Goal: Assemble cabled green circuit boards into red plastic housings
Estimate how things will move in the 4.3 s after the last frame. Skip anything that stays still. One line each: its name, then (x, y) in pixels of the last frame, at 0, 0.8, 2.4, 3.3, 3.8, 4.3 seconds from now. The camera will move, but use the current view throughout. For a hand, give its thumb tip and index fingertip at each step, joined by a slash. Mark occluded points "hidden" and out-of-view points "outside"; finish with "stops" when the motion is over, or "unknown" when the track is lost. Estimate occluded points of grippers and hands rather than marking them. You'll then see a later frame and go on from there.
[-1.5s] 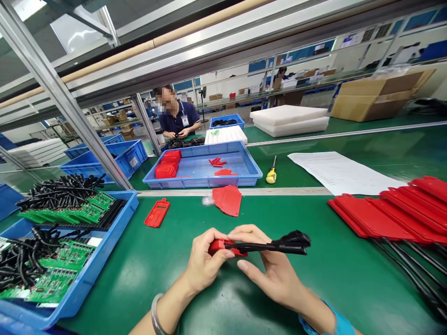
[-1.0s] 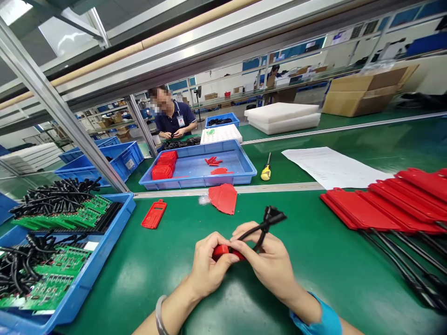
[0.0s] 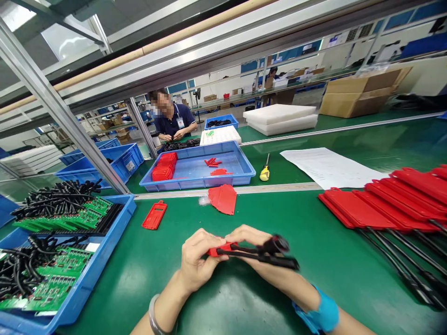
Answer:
closed red housing with two black cables: (223, 250) (216, 245) hidden hidden hidden hidden
green circuit board with black cables: hidden hidden hidden (137, 217) (227, 230) (224, 233)
green circuit board with black cables: hidden hidden hidden (110, 212) (207, 231) (203, 235)
left hand: (224, 255)/(227, 246) (211, 230)/(214, 224) (186, 217)/(187, 208) (125, 223)/(116, 219) (208, 223)/(210, 226) (206, 228)/(211, 230)
right hand: (231, 251)/(226, 241) (226, 244)/(215, 238) unknown

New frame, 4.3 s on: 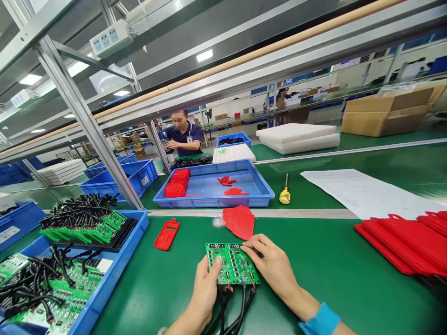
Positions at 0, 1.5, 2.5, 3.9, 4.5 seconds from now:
green circuit board with black cables: (242, 263) (229, 256) (226, 258) (215, 242) (229, 245)
green circuit board with black cables: (219, 263) (208, 257) (210, 255) (196, 245) (204, 252)
left hand: (223, 255)/(227, 258) (215, 250)/(218, 250) (216, 252)/(219, 253) (201, 237)/(205, 239) (202, 241)/(211, 247)
right hand: (244, 245)/(242, 247) (225, 218)/(223, 212) (217, 240)/(214, 241) (217, 215)/(219, 218) (232, 250)/(229, 269)

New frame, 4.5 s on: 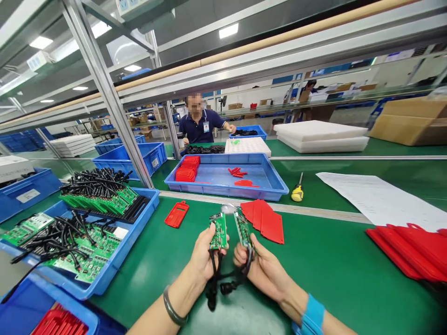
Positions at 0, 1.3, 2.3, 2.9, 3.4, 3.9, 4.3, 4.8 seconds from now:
green circuit board with black cables: (242, 229) (270, 226) (237, 247) (238, 249) (239, 250) (243, 254) (243, 254) (225, 243)
green circuit board with black cables: (219, 232) (168, 224) stops
red plastic housing base with hanging tab: (177, 214) (217, 221) (234, 246) (235, 247) (236, 248) (240, 252) (240, 253) (222, 242)
left hand: (217, 222)/(223, 229) (217, 206)/(219, 211) (243, 242)/(226, 219) (239, 235)/(226, 220) (240, 238)/(232, 220) (244, 242)/(241, 224) (244, 243)/(248, 228) (226, 231)/(223, 223)
right hand: (246, 233)/(240, 250) (300, 227)/(263, 240) (245, 272)/(238, 246) (245, 270)/(237, 244) (255, 257)/(252, 246) (251, 261)/(244, 272) (252, 258)/(245, 283) (244, 271)/(244, 268)

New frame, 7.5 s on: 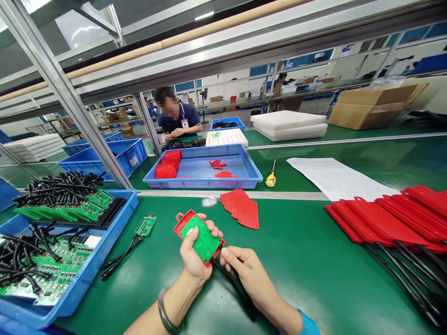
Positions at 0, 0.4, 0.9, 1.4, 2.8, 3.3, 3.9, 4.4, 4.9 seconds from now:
green circuit board with black cables: (201, 238) (205, 238) (214, 242) (224, 231) (233, 236) (232, 234) (214, 230) stops
red plastic housing base with hanging tab: (199, 236) (203, 237) (212, 240) (224, 230) (233, 236) (232, 233) (213, 230) stops
left hand: (199, 227)/(203, 219) (204, 227)/(210, 218) (217, 232)/(224, 221) (232, 239)/(230, 232) (238, 251)/(233, 240) (240, 247)/(233, 236) (226, 238)/(222, 232) stops
right hand: (222, 247)/(224, 268) (222, 250)/(219, 250) (220, 250)/(216, 255) (228, 241)/(223, 236) (230, 237)/(225, 231) (234, 233)/(224, 230) (226, 243)/(221, 240) (225, 245)/(230, 244) (223, 244)/(231, 245)

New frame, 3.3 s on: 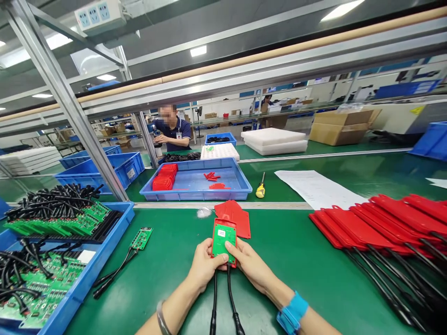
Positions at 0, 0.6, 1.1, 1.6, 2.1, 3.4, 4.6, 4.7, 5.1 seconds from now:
green circuit board with black cables: (224, 243) (208, 240) (209, 244) (209, 241) (218, 251) hidden hidden hidden hidden
red plastic housing base with hanging tab: (224, 242) (206, 240) (209, 243) (209, 241) (218, 251) (220, 253) (228, 257) (228, 257) (237, 253)
flat red plastic housing lid: (242, 223) (242, 223) (242, 223) (242, 223) (240, 223) (220, 251) (228, 256) (228, 256) (239, 251)
left hand: (232, 255)/(226, 246) (219, 246)/(216, 242) (221, 244)/(218, 243) (220, 243)/(217, 243) (229, 254)/(225, 250) (204, 233)/(223, 241) (230, 253)/(233, 241) (231, 254)/(233, 242) (220, 253)/(225, 230)
right hand: (226, 241)/(217, 239) (219, 251)/(215, 249) (218, 254)/(223, 254) (217, 253)/(224, 255) (237, 238)/(241, 211) (221, 284)/(216, 236) (231, 241)/(222, 230) (232, 241)/(222, 232) (238, 235)/(231, 234)

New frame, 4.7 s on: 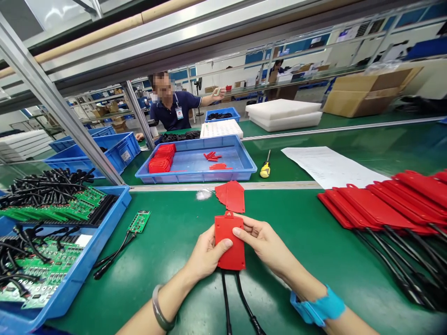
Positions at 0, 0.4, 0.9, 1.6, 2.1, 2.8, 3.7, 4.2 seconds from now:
red plastic housing base with hanging tab: (230, 243) (239, 238) (223, 242) (222, 248) (226, 247) (225, 252) (218, 235) (224, 229)
flat red plastic housing lid: (230, 243) (242, 237) (225, 238) (224, 244) (228, 244) (227, 248) (221, 231) (225, 228)
left hand: (233, 240)/(235, 225) (220, 238)/(227, 214) (225, 248)/(228, 238) (236, 253)/(235, 247) (234, 250)/(238, 241) (236, 252)/(232, 254) (222, 248)/(230, 247) (226, 250)/(211, 206)
right hand: (234, 228)/(223, 217) (241, 219)/(233, 218) (232, 232)/(224, 231) (235, 244)/(231, 247) (236, 240)/(237, 248) (237, 242)/(240, 253) (235, 238)/(227, 226) (234, 230)/(219, 220)

